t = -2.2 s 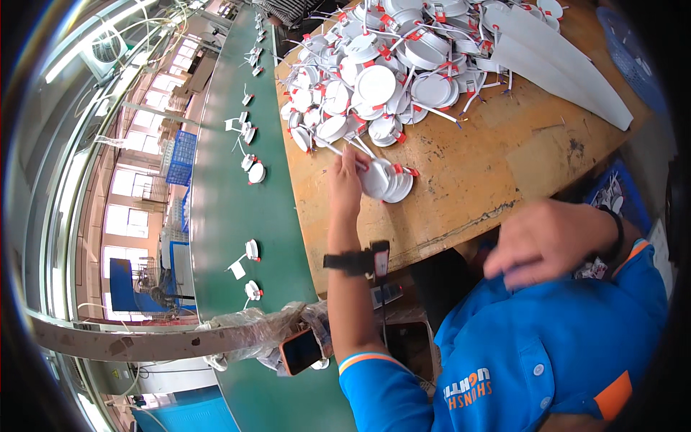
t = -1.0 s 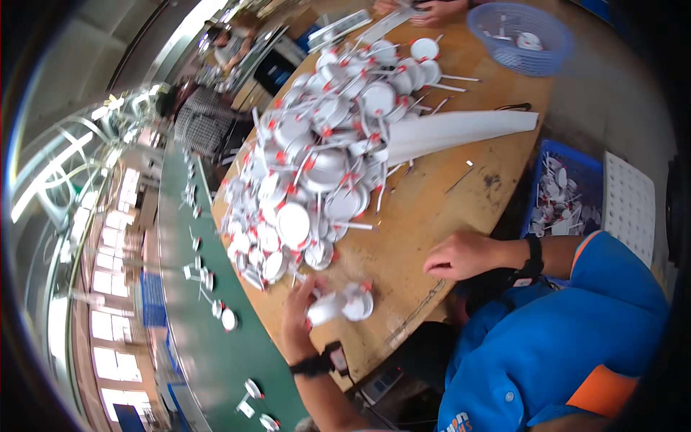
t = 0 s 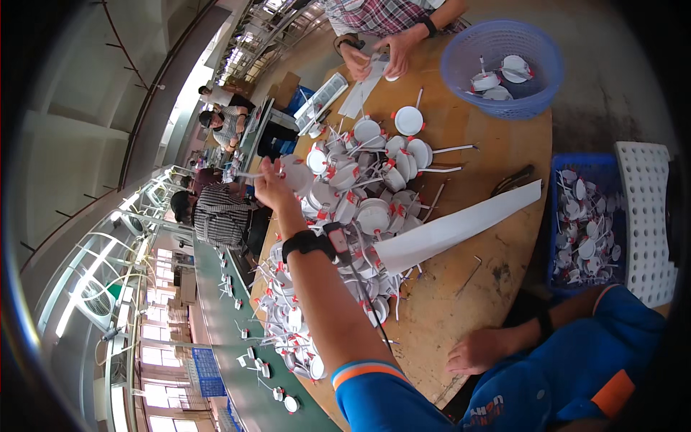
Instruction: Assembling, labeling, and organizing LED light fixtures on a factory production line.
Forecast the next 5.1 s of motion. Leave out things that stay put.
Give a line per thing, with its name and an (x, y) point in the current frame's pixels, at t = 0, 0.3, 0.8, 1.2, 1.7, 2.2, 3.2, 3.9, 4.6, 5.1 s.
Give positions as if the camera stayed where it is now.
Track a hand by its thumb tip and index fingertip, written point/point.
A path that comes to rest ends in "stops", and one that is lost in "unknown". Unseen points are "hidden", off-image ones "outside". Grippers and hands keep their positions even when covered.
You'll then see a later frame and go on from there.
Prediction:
bunch of white LED downlights: (294, 176) (308, 195) hidden hidden hidden hidden hidden hidden hidden hidden
bunch of white LED downlights: (288, 402) (288, 402) (288, 402) (288, 402) (288, 402) (305, 423) (268, 409) (265, 381) (235, 313) (262, 210)
left hand: (265, 162)/(268, 159) (270, 191)/(269, 190) (207, 359)/(209, 350) (259, 431)/(260, 431) (282, 418)/(289, 424) (311, 405)/(316, 408) (273, 403)/(278, 408) (276, 384)/(281, 391) (218, 297)/(226, 311) (252, 202)/(250, 203)
right hand: (458, 373)/(456, 368) (460, 376)/(462, 370) (457, 362)/(457, 360) (468, 358)/(466, 355) (440, 354)/(440, 351) (477, 326)/(480, 324) (482, 328)/(488, 325) (453, 336)/(465, 328) (452, 340)/(454, 338) (463, 337)/(456, 335)

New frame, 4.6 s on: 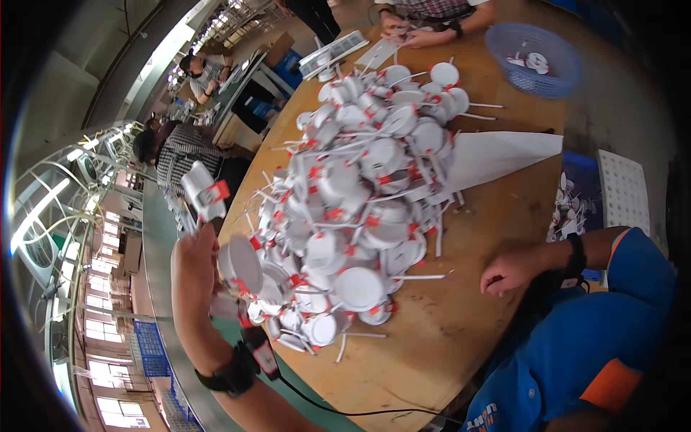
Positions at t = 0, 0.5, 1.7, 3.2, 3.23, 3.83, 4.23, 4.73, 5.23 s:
bunch of white LED downlights: (232, 254) (296, 117) hidden hidden hidden hidden hidden hidden hidden
round white LED downlight with red clips: hidden hidden (455, 250) (485, 249) (488, 245) (342, 139) (368, 146) stops
round white LED downlight with red clips: hidden hidden hidden (431, 361) (433, 361) (423, 366) (423, 366) (443, 370) (443, 370)
left hand: (206, 228)/(213, 253) (284, 105)/(278, 108) (308, 255)/(301, 256) (443, 325)/(441, 323) (446, 324)/(444, 322) (451, 326)/(448, 317) (460, 331)/(448, 311) (523, 306)/(509, 283) (521, 300)/(511, 278)
right hand: (489, 290)/(485, 291) (505, 282)/(495, 282) (482, 282)/(462, 259) (490, 272)/(463, 237) (498, 272)/(469, 231) (359, 171)/(330, 123) (473, 228)/(433, 178) (471, 266)/(440, 242) (456, 235)/(443, 232)

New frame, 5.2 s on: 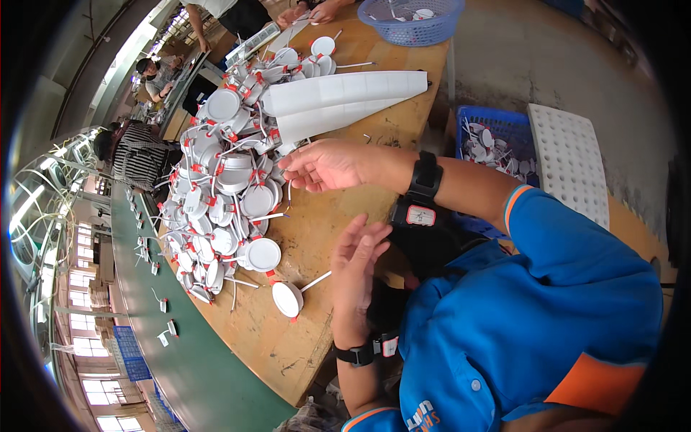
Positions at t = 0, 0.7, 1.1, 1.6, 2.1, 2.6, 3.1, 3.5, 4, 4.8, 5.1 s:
round white LED downlight with red clips: (287, 298) (287, 298) (287, 298) (287, 298) (287, 298) (289, 298) (310, 292) (321, 273) (337, 280) (317, 294) (311, 292)
long white sheet of labels: (340, 100) (340, 100) (340, 100) (340, 100) (340, 100) (340, 100) (340, 100) (340, 100) (340, 100) (337, 85) (349, 116)
left hand: (369, 235)/(367, 215) (403, 219)/(405, 208) (218, 273)/(229, 254) (192, 299)/(192, 278) (244, 247)/(241, 240) (299, 304)/(282, 297) (316, 281)/(319, 280) (325, 274)/(309, 259) (314, 245)/(319, 236) (283, 261)/(281, 257) (350, 203)/(346, 198)
right hand: (289, 169)/(284, 168) (296, 213)/(273, 209) (307, 221)/(295, 213) (322, 339)/(299, 310) (323, 335)/(309, 312) (353, 269)/(342, 260) (339, 250)/(340, 239) (297, 234)/(299, 222) (299, 216)/(302, 217) (317, 133)/(311, 89) (371, 114)/(363, 107)

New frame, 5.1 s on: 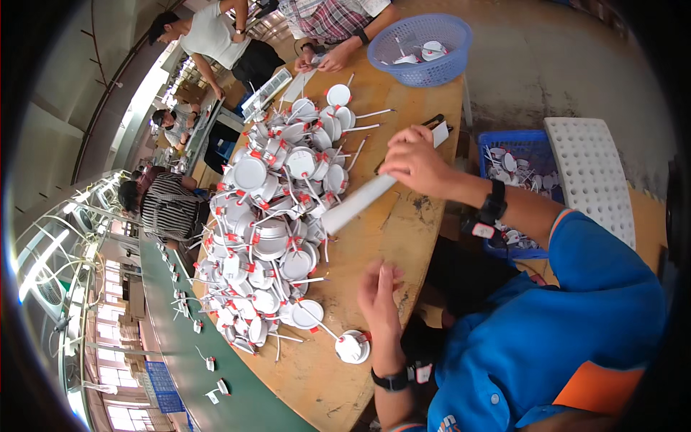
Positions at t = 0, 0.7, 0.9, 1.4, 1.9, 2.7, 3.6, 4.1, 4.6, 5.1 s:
round white LED downlight with red clips: (352, 347) (352, 347) (352, 347) (352, 347) (352, 347) (352, 347) (352, 347) (357, 343) (429, 349) (439, 346)
long white sheet of labels: (376, 188) (401, 197) (397, 199) (400, 200) (389, 213) (369, 147) stops
silver printed label sticker: hidden (383, 211) (383, 211) (384, 209) (388, 198) (409, 304) (403, 331) (404, 380) (417, 380) (395, 338)
left hand: (384, 268)/(380, 260) (391, 239)/(399, 233) (389, 241)/(395, 234) (396, 237)/(398, 228) (394, 239)/(398, 236) (390, 325)/(408, 310) (401, 340)/(397, 331) (330, 332)/(326, 324) (392, 340)/(389, 332) (407, 336)/(404, 329)
right hand: (395, 173)/(387, 167) (407, 235)/(404, 228) (406, 237)/(405, 230) (406, 236)/(408, 231) (384, 184)/(385, 185) (431, 331)/(432, 326) (405, 327)/(395, 323) (431, 366)/(426, 361) (417, 373)/(416, 370) (401, 327)/(401, 323)

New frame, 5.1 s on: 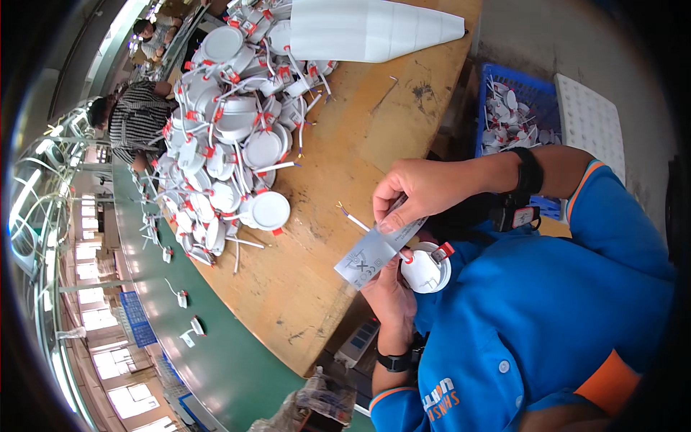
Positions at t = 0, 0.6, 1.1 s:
round white LED downlight with red clips: (425, 268) (377, 241) (377, 240)
silver printed label sticker: (376, 249) (342, 208) (338, 204)
left hand: (390, 249)/(387, 240) (348, 225)/(341, 213) (356, 221)/(336, 209)
right hand: (389, 232)/(388, 228) (336, 204)/(340, 201) (336, 195)/(336, 191)

